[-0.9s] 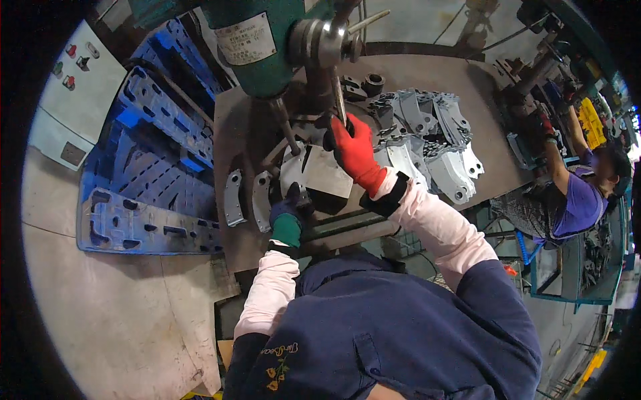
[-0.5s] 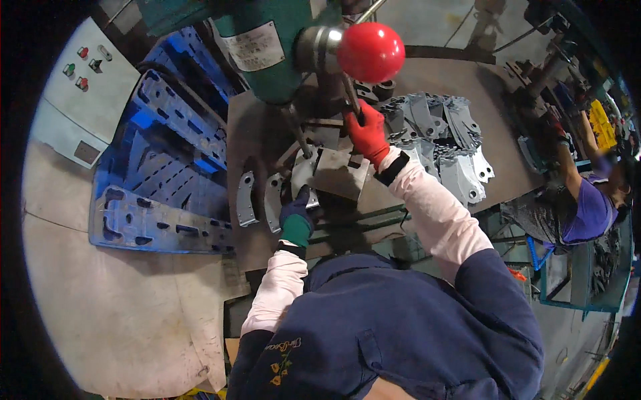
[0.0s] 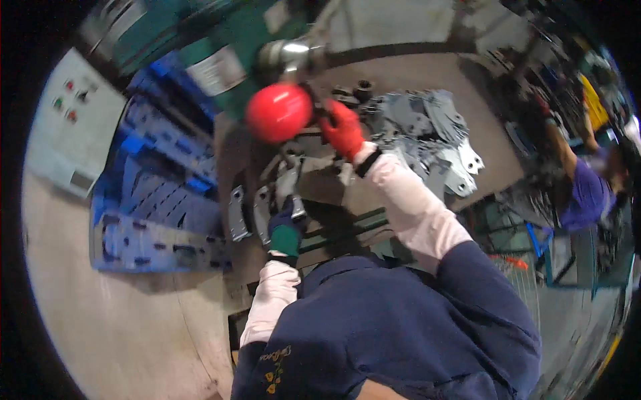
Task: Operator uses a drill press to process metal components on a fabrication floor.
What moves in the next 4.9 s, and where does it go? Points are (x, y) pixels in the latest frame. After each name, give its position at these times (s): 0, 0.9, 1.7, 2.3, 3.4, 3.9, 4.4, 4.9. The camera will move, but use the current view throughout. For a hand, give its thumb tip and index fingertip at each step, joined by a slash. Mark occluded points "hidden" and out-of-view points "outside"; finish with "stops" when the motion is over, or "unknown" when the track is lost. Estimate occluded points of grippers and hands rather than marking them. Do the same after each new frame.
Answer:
drill press feed handle with red knob: (299, 66) (287, 72) (320, 60) (289, 65) (304, 70) stops
curved silver metal bracket: (288, 185) (290, 172) (293, 184) (290, 179) (285, 204) (229, 227) (237, 214) (238, 211)
curved gray metal bracket: (437, 178) (437, 178) (437, 178) hidden (431, 193) stops
left hand: (309, 216)/(294, 204) (282, 207)/(291, 209) (297, 198)/(300, 199) (289, 192)/(299, 197) (284, 226)/(287, 226) (241, 255)/(231, 245) (242, 237)/(233, 227) (253, 222)/(231, 219)
right hand: (318, 119)/(320, 101) (322, 86)/(328, 68) (314, 134)/(315, 140) (314, 89)/(286, 33) (441, 210)/(434, 211) (438, 210)/(439, 214) (441, 216)/(439, 215) (432, 228)/(436, 216)

